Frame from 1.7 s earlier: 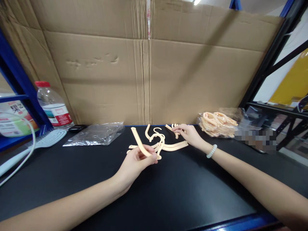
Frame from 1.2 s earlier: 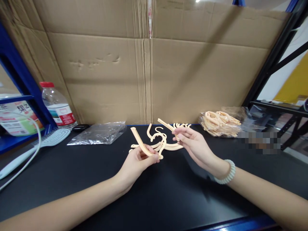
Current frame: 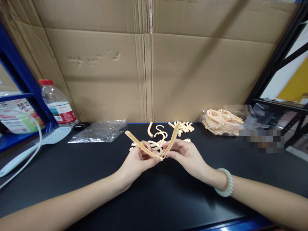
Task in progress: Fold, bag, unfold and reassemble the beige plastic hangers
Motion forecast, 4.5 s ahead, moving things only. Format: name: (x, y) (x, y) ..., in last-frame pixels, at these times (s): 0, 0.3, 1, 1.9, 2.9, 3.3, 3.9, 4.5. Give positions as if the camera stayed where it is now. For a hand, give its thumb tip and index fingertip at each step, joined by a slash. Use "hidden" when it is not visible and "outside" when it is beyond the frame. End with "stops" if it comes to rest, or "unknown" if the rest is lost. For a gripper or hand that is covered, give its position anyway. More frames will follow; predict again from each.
beige folding hanger with hook: (156, 156) (156, 156) (157, 157) (157, 158) (157, 150) (161, 143) (162, 147) (164, 148)
beige hanger arm piece: (172, 140) (172, 140) (172, 144) (168, 145) (178, 144) (180, 143) (176, 150) (177, 152)
stack of beige hangers: (156, 144) (156, 144) (156, 144) (156, 144) (156, 144) (156, 144) (156, 144) (165, 143)
left hand: (162, 159)/(150, 153) (163, 160)/(149, 153) (162, 159)/(151, 150) (163, 160)/(151, 153) (157, 151)/(146, 148) (145, 138)/(138, 137) (141, 152)/(138, 155) (147, 155)/(152, 151)
right hand: (165, 154)/(162, 146) (165, 155)/(163, 149) (164, 157)/(163, 152) (164, 160)/(163, 157) (168, 153)/(169, 148) (185, 146)/(185, 142) (183, 151)/(185, 149) (181, 150)/(179, 148)

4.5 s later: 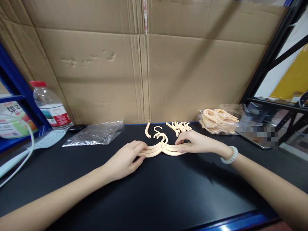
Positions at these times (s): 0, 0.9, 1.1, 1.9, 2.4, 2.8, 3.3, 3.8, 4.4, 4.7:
beige hanger hook: (157, 128) (157, 128) (157, 128) (157, 128) (157, 128) (157, 128) (157, 128) (159, 121) (161, 114) (174, 122)
left hand: (144, 156)/(150, 152) (143, 152)/(148, 148) (143, 153)/(148, 148) (142, 150)/(148, 148) (142, 150)/(148, 149) (142, 150)/(147, 149) (141, 151)/(147, 150) (148, 166)/(157, 148) (147, 164)/(155, 145) (142, 137)/(143, 135)
right hand: (178, 151)/(177, 149) (176, 147)/(174, 146) (177, 153)/(174, 145) (181, 148)/(177, 143) (182, 148)/(177, 143) (182, 143)/(179, 141) (170, 128)/(170, 130) (152, 131)/(154, 127) (163, 114)/(163, 118) (178, 123)/(178, 126)

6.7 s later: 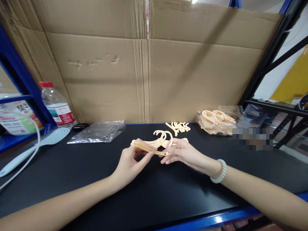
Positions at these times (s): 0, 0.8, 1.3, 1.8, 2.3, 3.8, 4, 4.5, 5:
beige hanger hook: (169, 138) (170, 139) (168, 139) (163, 135) (161, 134) (159, 135) (158, 135) stops
beige hanger arm piece: (148, 149) (148, 149) (146, 148) (141, 143) stops
left hand: (153, 153)/(153, 149) (155, 151)/(151, 148) (155, 148)/(149, 144) (159, 152)/(156, 149) (159, 149)/(156, 147) (158, 150)/(156, 146) (158, 150)/(156, 146) (159, 151)/(155, 149) (159, 152)/(156, 152)
right hand: (164, 148)/(166, 149) (163, 148)/(165, 147) (161, 152)/(163, 153) (177, 131)/(172, 132) (176, 133)/(172, 135) (174, 133)/(173, 128) (173, 137)/(173, 127) (170, 143)/(172, 132) (164, 147)/(163, 142)

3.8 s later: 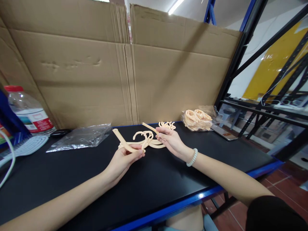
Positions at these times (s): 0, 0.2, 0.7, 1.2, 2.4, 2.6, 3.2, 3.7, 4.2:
beige hanger hook: (144, 137) (143, 137) (142, 138) (142, 139) (138, 149) (138, 149) (138, 147) (141, 140) (144, 131)
beige hanger arm piece: (153, 130) (155, 127) (154, 131) (154, 133) (152, 139) (152, 139) (151, 144) (152, 141) (158, 143)
left hand: (144, 150)/(142, 147) (144, 151)/(142, 147) (145, 151)/(141, 150) (145, 152)/(142, 152) (146, 158)/(143, 158) (146, 159)/(143, 158) (144, 158)/(139, 156) (145, 152)/(142, 152) (127, 140)/(124, 139)
right hand: (158, 134)/(158, 129) (157, 137)/(157, 129) (154, 143)/(156, 133) (149, 147)/(148, 143) (148, 152)/(147, 149) (146, 153)/(146, 150) (145, 159)/(144, 156) (145, 153)/(145, 149) (162, 145)/(163, 142)

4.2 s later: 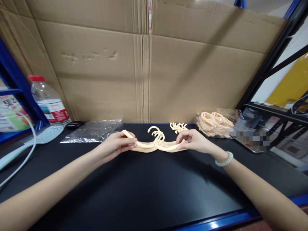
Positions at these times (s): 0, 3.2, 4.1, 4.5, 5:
beige hanger hook: (156, 131) (160, 138) (161, 135) (159, 132) (158, 129)
beige hanger arm piece: (139, 144) (149, 155) (151, 152) (152, 143) (152, 140)
beige hanger arm piece: (173, 148) (176, 153) (165, 150) (162, 144) (162, 140)
stack of beige hangers: (161, 142) (161, 142) (161, 141) (159, 136) (159, 133)
smartphone: (250, 142) hidden (259, 153) stops
left hand: (138, 140)/(136, 138) (147, 157)/(150, 150) (154, 155)/(152, 139) (153, 146)/(151, 133) (153, 142)/(151, 131)

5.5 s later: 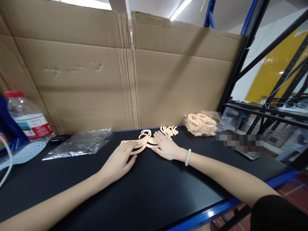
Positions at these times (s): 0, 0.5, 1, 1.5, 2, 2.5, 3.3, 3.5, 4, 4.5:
beige hanger arm piece: (152, 146) (159, 146) (159, 146) (159, 146) (159, 146) (159, 146) (159, 146) (159, 146) (158, 149) (159, 153)
small curved beige plastic piece: hidden (173, 130) hidden hidden hidden (171, 130) (167, 123) (166, 135) (168, 127) (176, 130)
left hand: (136, 155)/(141, 144) (132, 156)/(137, 151) (133, 157)/(135, 160) (133, 158)/(137, 155) (133, 157)/(137, 155) (133, 157)/(137, 155) (132, 157)/(138, 151) (131, 156)/(137, 152) (133, 154)/(139, 151) (133, 154)/(140, 149)
right hand: (152, 147)/(153, 135) (171, 129)/(168, 128) (168, 134)/(165, 137) (168, 135)/(163, 135) (168, 134)/(163, 132) (171, 129)/(166, 125) (176, 123)/(173, 129) (167, 135)/(168, 134) (169, 137)/(169, 133) (169, 138)/(169, 136)

